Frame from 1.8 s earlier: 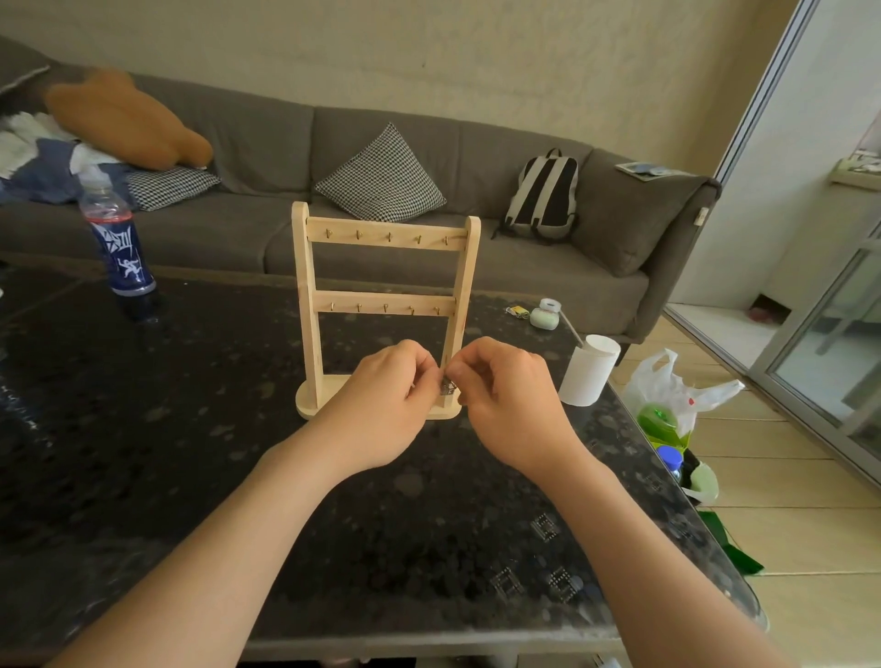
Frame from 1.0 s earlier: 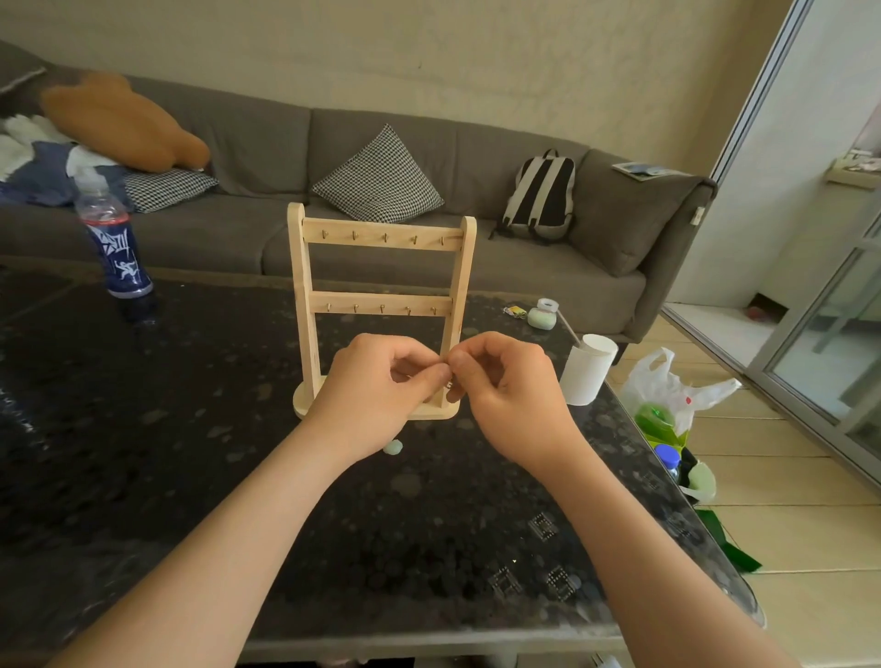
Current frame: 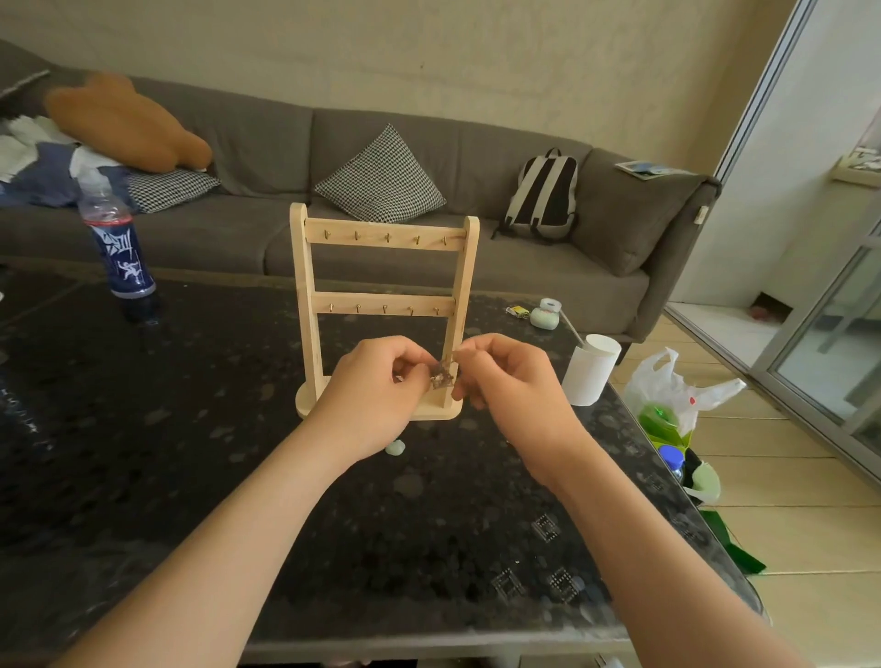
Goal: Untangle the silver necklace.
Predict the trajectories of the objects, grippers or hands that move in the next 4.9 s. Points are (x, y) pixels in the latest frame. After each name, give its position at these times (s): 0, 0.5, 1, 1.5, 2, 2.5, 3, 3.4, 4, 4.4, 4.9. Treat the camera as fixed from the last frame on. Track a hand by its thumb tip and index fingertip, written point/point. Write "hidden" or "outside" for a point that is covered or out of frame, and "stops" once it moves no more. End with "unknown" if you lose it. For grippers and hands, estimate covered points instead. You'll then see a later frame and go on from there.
left hand: (424, 364)/(437, 360) (438, 363)/(444, 363) (431, 362)/(438, 359) (408, 323)/(416, 353) (426, 366)/(429, 360) (439, 379)/(452, 370) (449, 362)/(457, 376) (435, 355)/(449, 365) (438, 362)/(447, 365) (436, 360)/(444, 366) (426, 360)/(437, 376)
right hand: (464, 351)/(450, 367) (455, 384)/(444, 376) (446, 377)/(442, 380) (445, 373)/(444, 380) (459, 352)/(450, 364) (462, 348)/(448, 364) (461, 346)/(445, 365) (462, 347)/(447, 368) (450, 373)/(445, 378) (453, 372)/(449, 378) (460, 369)/(460, 375)

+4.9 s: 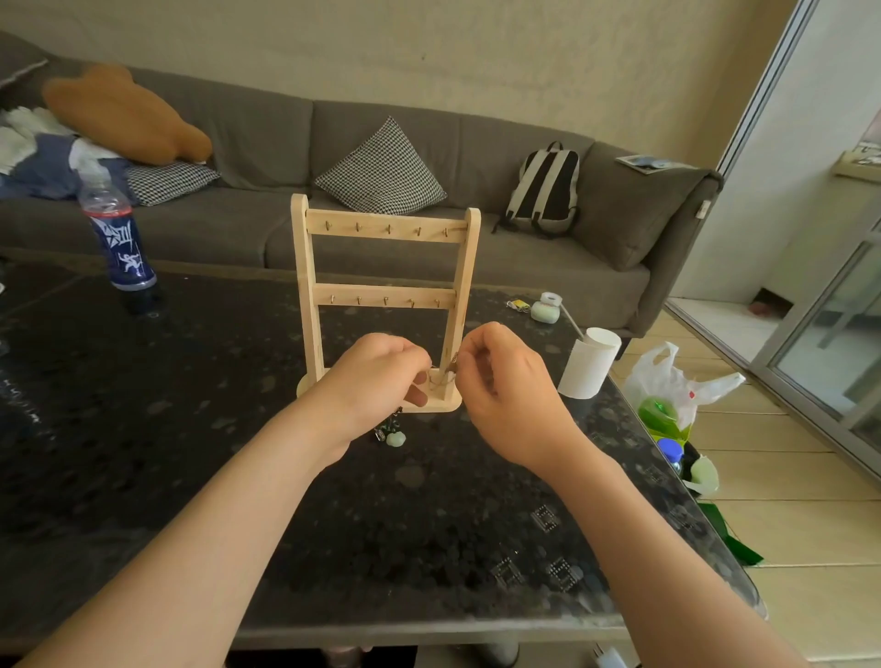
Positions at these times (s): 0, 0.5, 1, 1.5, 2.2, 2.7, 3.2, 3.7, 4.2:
left hand: (427, 351)/(438, 367) (397, 335)/(407, 338) (412, 322)/(416, 323) (445, 354)/(453, 357) (444, 355)/(449, 363) (433, 370)/(432, 363) (423, 365)/(430, 357) (425, 347)/(437, 345) (427, 350)/(415, 365)
right hand: (461, 360)/(461, 366) (481, 346)/(469, 365) (459, 373)/(448, 395) (466, 351)/(444, 374) (466, 361)/(454, 379) (463, 362)/(448, 382) (460, 348)/(439, 365) (456, 352)/(440, 359) (457, 370)/(438, 365)

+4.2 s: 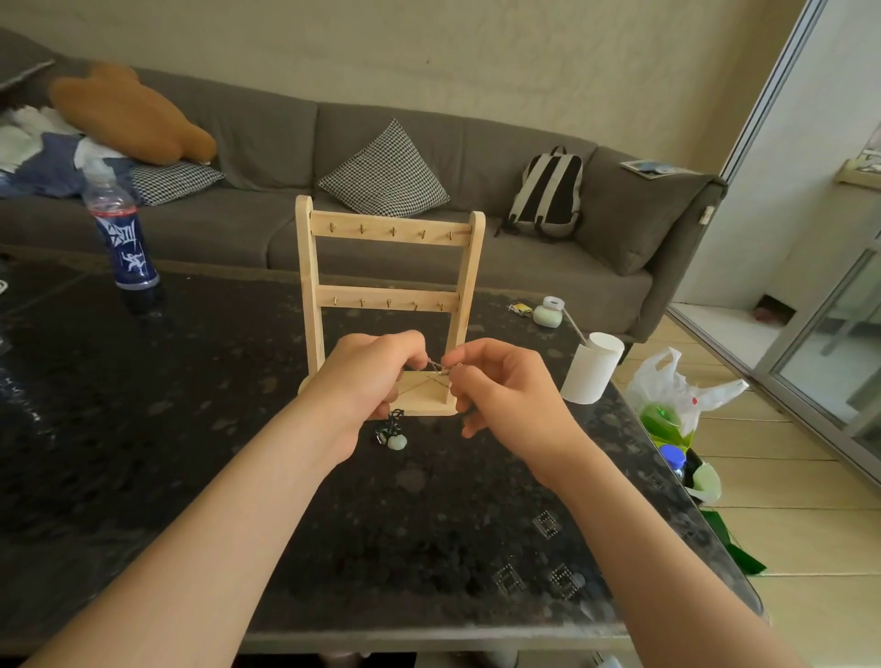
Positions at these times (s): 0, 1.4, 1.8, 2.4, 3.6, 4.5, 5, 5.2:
silver chain necklace: (434, 370) (437, 380) (430, 381) (439, 371) (447, 388) (456, 354) (462, 370) (461, 372)
left hand: (430, 353)/(418, 368) (445, 386)/(433, 378) (426, 382)/(430, 371) (426, 395)/(428, 380) (434, 350)/(433, 369) (416, 346)/(412, 343) (455, 361)/(461, 374) (456, 363)/(471, 377)
right hand: (460, 374)/(441, 368) (452, 374)/(443, 385) (441, 377)/(433, 382) (462, 349)/(443, 359) (460, 349)/(447, 365) (478, 345)/(475, 331) (490, 362)/(472, 334) (487, 364)/(473, 342)

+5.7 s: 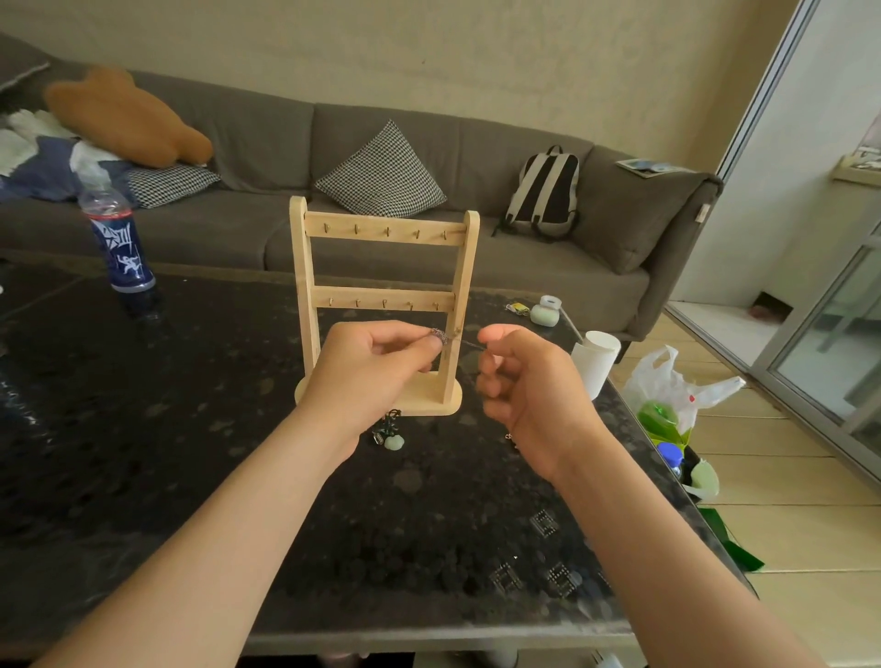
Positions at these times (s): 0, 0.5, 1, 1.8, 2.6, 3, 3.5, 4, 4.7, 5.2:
silver chain necklace: (446, 340) (444, 353) (450, 363) (453, 372) (439, 394) (434, 395) (450, 399) (440, 411) (453, 391) (447, 391)
left hand: (437, 334)/(441, 332) (434, 346)/(438, 344) (443, 356)/(450, 355) (446, 352)/(453, 356) (444, 362)/(444, 370) (431, 362)/(437, 391) (453, 381)/(450, 388) (449, 390)/(442, 397) (453, 371)/(455, 373) (451, 379)/(455, 373)
right hand: (486, 355)/(476, 341) (461, 354)/(455, 360) (459, 354)/(455, 359) (464, 352)/(453, 369) (451, 363)/(446, 373) (444, 376)/(443, 381) (455, 373)/(449, 388) (442, 377)/(437, 392) (459, 363)/(451, 375) (456, 369)/(449, 377)

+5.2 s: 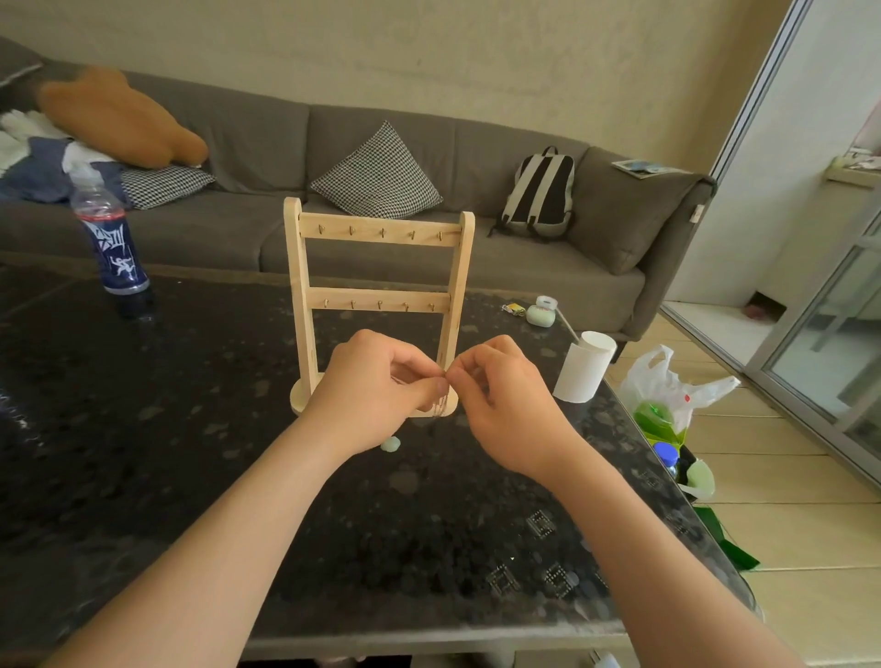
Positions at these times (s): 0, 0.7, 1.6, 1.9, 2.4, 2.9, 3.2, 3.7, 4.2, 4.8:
silver chain necklace: (443, 393) (449, 379) (443, 367) (442, 366) (446, 368) (443, 377) (441, 388) stops
left hand: (447, 381)/(451, 375) (425, 346)/(423, 369) (434, 361)/(408, 348) (432, 357)/(414, 352) (421, 359)/(416, 363) (429, 365)/(420, 367) (433, 372)/(426, 377) (419, 364)/(418, 368) (450, 371)/(456, 371) (442, 364)/(451, 371)
right hand: (452, 370)/(445, 379) (461, 366)/(457, 377) (461, 362)/(443, 361) (453, 370)/(447, 361) (479, 354)/(460, 350) (457, 365)/(456, 350) (453, 379)/(455, 355) (465, 375)/(484, 368) (463, 368)/(476, 372) (459, 377)/(462, 376)

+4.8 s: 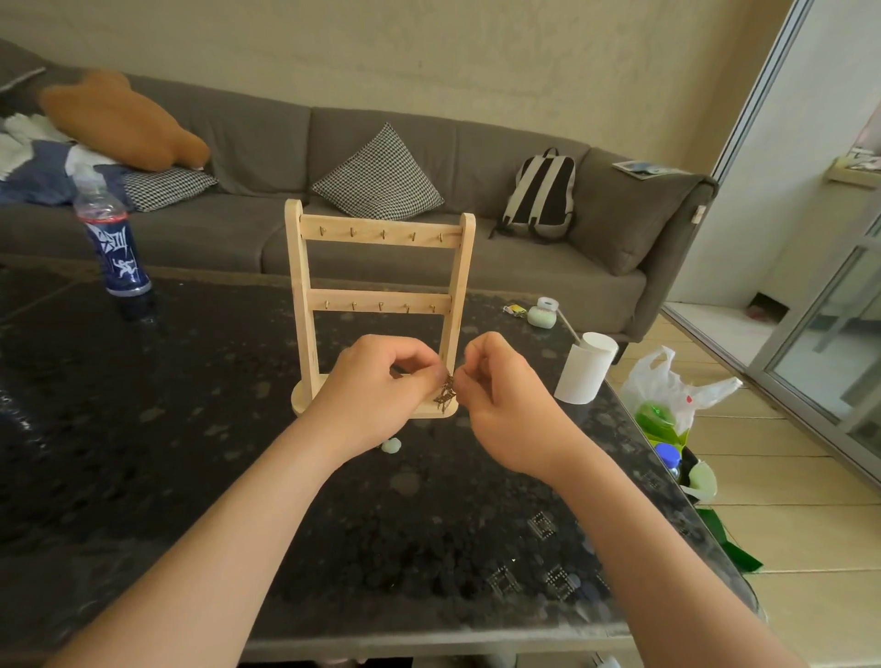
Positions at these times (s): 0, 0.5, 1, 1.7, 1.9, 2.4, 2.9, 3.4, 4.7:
silver chain necklace: (446, 394) (450, 394) (445, 393) (443, 403) (440, 399) (440, 398) (443, 399) (444, 402) (434, 407)
left hand: (443, 365)/(452, 372) (447, 372)/(450, 387) (443, 363)/(451, 377) (447, 372)/(450, 381) (442, 376)/(448, 382) (440, 367)/(447, 370) (449, 377)/(452, 376) (444, 378)/(454, 382) (439, 382)/(444, 396)
right hand: (460, 379)/(463, 377) (463, 381)/(465, 373) (460, 375)/(461, 363) (459, 381)/(465, 365) (453, 383)/(460, 361) (458, 378)/(480, 365) (461, 378)/(487, 363) (460, 384)/(481, 370) (458, 385)/(485, 370)

